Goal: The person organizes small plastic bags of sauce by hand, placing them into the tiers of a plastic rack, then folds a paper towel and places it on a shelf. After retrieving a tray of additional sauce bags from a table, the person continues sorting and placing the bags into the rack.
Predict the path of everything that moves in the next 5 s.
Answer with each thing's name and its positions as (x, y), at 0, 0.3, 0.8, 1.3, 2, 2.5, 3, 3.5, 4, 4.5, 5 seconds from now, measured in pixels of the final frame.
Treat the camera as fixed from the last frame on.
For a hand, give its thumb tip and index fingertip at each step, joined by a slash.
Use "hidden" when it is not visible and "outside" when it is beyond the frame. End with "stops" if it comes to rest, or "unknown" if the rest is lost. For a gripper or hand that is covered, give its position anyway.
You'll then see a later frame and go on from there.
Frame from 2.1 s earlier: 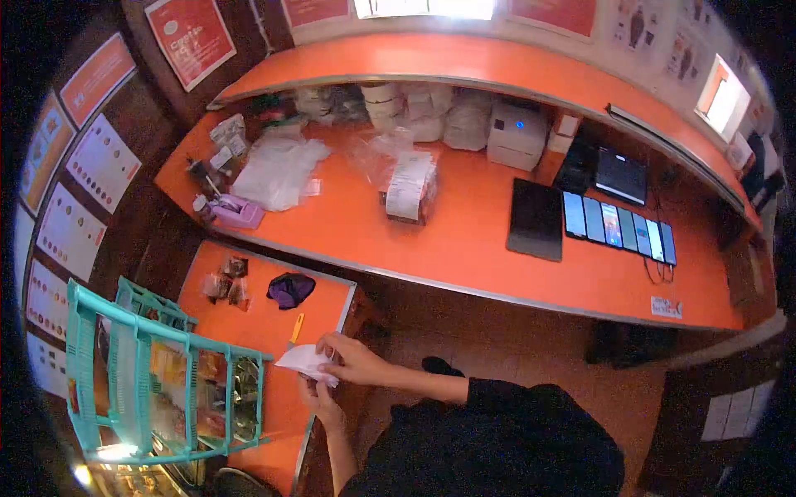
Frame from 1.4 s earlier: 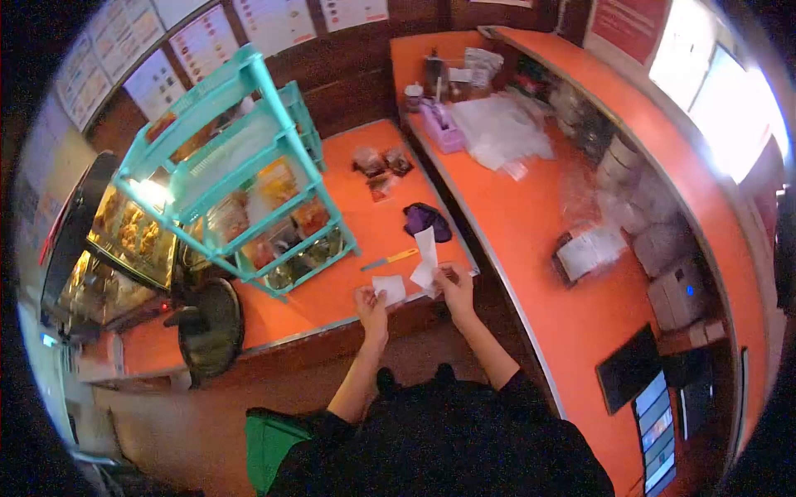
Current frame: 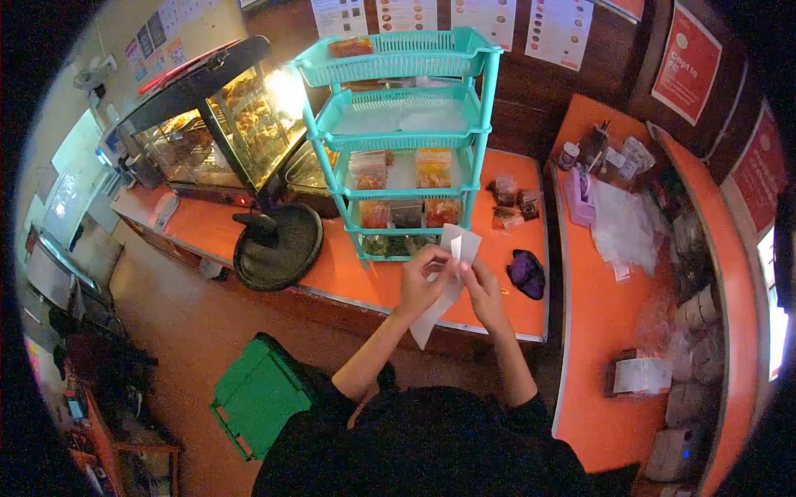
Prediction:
white paper towel: (445, 281) (437, 282) (403, 243) (378, 167) (400, 122) (403, 119) (397, 121) stops
white paper towel: (451, 298) (451, 298) (451, 298) (451, 298) (451, 298) (451, 298) (451, 298) (443, 289) (427, 296) (418, 294) (431, 298)
left hand: (455, 262)/(452, 261) (400, 237)/(388, 234) (357, 228)/(375, 215) (321, 157)/(331, 126) (354, 123)/(351, 110) (388, 131)/(380, 112) (385, 109)/(372, 92) (414, 293)/(412, 291) (416, 278)/(419, 282) (399, 272)/(401, 275) (393, 280)/(385, 277)
right hand: (469, 263)/(458, 262) (461, 243)/(457, 247) (404, 206)/(405, 171) (465, 192)/(459, 186) (447, 126)/(447, 112) (412, 134)/(432, 120) (395, 154)/(406, 152) (425, 288)/(437, 283) (421, 286)/(429, 287) (415, 271)/(422, 277) (430, 283)/(434, 280)

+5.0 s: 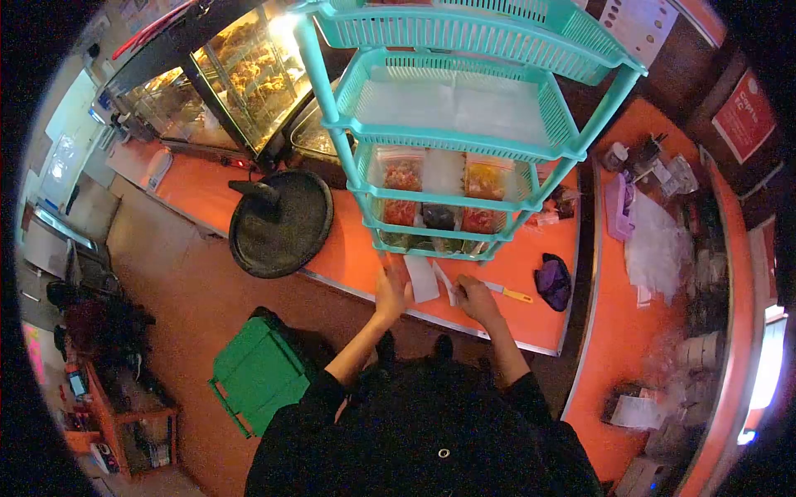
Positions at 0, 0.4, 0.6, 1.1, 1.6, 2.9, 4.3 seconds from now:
white paper towel: (445, 283) (438, 284) (435, 281) (440, 278) (442, 272) (446, 188) (453, 104)
left hand: (413, 280)/(405, 275) (439, 287)/(435, 287) (432, 284)/(430, 289) (434, 285)/(424, 273) (443, 297)/(442, 290) (337, 234)/(342, 165) (442, 123)/(427, 95)
right hand: (455, 289)/(460, 286) (445, 290)/(447, 288) (445, 290)/(446, 289) (456, 280)/(458, 273) (455, 285)/(466, 280) (551, 212)/(552, 199) (474, 107)/(483, 78)

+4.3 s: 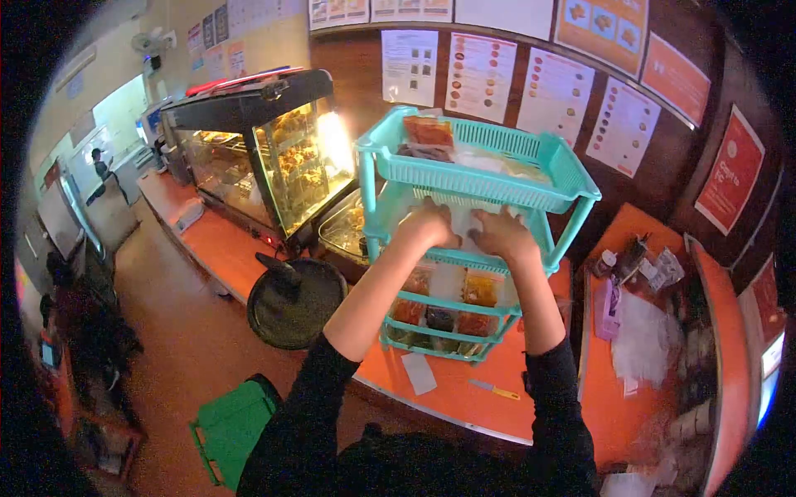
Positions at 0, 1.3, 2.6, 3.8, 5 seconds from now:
white paper towel: (461, 226) (487, 233) stops
bunch of small sauce bags: hidden (543, 314) (528, 351) (498, 369) (476, 367)
left hand: (451, 241)/(442, 216) (505, 242)/(498, 224) (518, 337)/(528, 330) (488, 362)/(505, 347) (474, 353)/(480, 338)
right hand: (476, 230)/(486, 206) (570, 326)/(566, 309) (546, 330)/(544, 322) (509, 355)/(511, 349) (538, 328)/(539, 324)

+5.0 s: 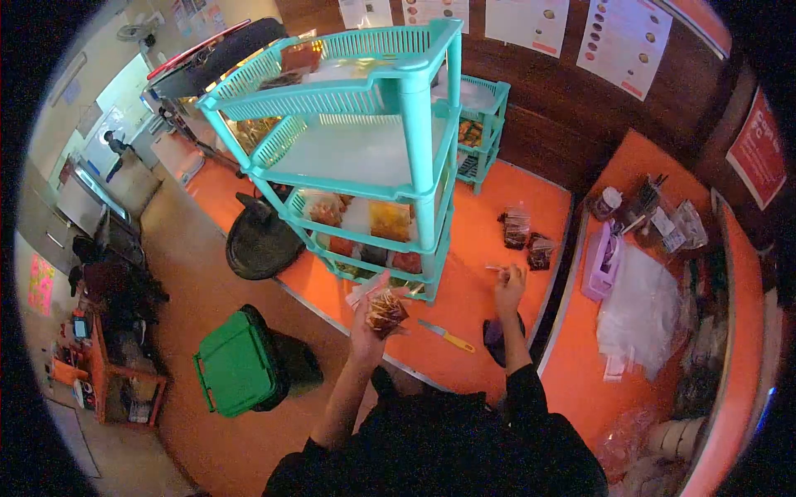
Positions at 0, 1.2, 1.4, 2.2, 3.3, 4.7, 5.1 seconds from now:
bunch of small sauce bags: (382, 309) (388, 320) (393, 309) (370, 307) (396, 305) (399, 294) (388, 283)
small bag of orange sauce: (502, 272) (385, 320) (395, 309) (375, 305) (398, 302) hidden hidden
bunch of dark sauce bags: (515, 231) (515, 231) (515, 231) (519, 228) (513, 242) (400, 319) (390, 305)
left hand: (361, 294)/(385, 277) (378, 305)/(402, 288) (376, 297)/(398, 281) (350, 296)/(372, 287) (380, 291)/(400, 282) (389, 284)/(410, 255) (374, 278)/(384, 244)
right hand: (502, 272)/(504, 267) (398, 295)/(400, 290) (422, 288)/(428, 273) (518, 232)/(523, 217) (521, 235)/(519, 236) (422, 287)/(437, 268) (402, 297)/(415, 290)

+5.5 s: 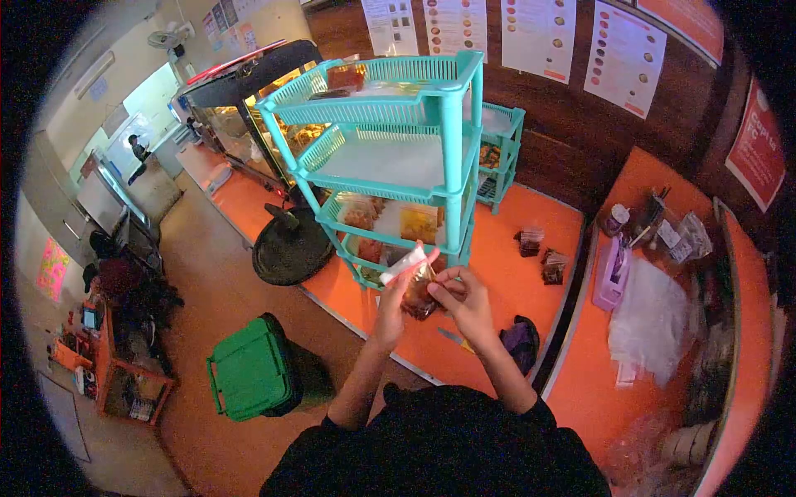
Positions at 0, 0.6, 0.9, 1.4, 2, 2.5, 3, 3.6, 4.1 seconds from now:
bunch of small sauce bags: (417, 286) (397, 320) (379, 244) (410, 149) (437, 147) (429, 147) (423, 156) stops
bunch of dark sauce bags: (420, 292) (398, 325) (381, 251) (410, 150) (440, 147) (431, 149) (427, 157) stops
left hand: (403, 272)/(421, 251) (382, 310)/(402, 293) (361, 223)/(367, 217) (404, 116)/(407, 118) (438, 123)/(440, 117) (433, 154)/(412, 138) (432, 146)/(416, 130) (437, 133)/(427, 124) (424, 133)/(423, 128)
right hand: (434, 285)/(442, 280) (404, 315)/(407, 305) (414, 239)/(423, 228) (542, 225)/(521, 231) (558, 228)/(539, 232) (583, 225)/(569, 231) (539, 238)/(541, 223) (529, 236)/(530, 232) (541, 240)/(535, 232)

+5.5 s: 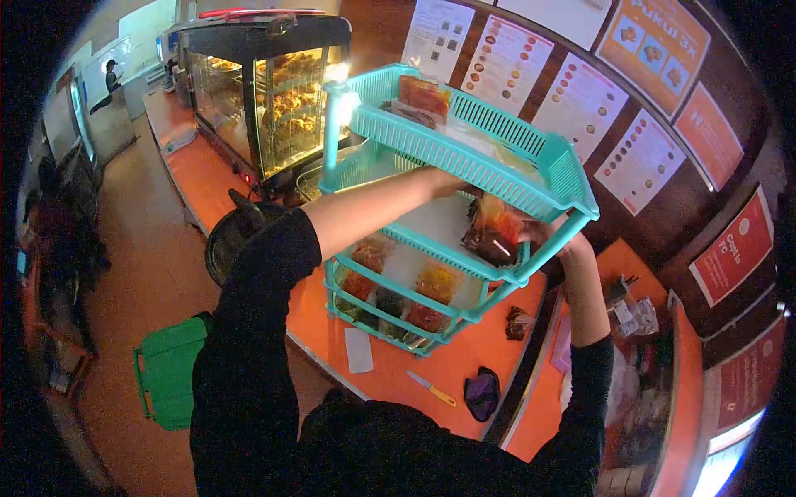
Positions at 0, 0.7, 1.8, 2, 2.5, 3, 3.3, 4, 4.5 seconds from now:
bunch of small sauce bags: (500, 219) (495, 219) hidden hidden (516, 200) stops
bunch of dark sauce bags: (493, 234) (489, 230) (526, 232) stops
small bunch of dark sauce bags: hidden hidden (501, 285) (502, 285) (504, 369) (509, 353) (515, 328) (529, 317) (527, 333)
bunch of dark sauce bags: (519, 324) (519, 324) (519, 324) (519, 324) (519, 324) (521, 323) (521, 323) (545, 325) (519, 337)
left hand: (496, 159)/(504, 161) (492, 155)/(496, 162) (471, 215)/(466, 211) (460, 217)/(458, 209) (499, 369)/(502, 359) (505, 348)/(509, 346) (508, 315)/(519, 317) (524, 305)/(531, 302) (514, 315)/(518, 326)
right hand: (530, 204)/(517, 195) (513, 215)/(513, 190) (515, 279)/(515, 271) (507, 283)/(507, 282) (511, 361)/(507, 353) (526, 327)/(534, 314) (527, 324)/(532, 317) (548, 316)/(543, 317) (540, 316)/(539, 315)

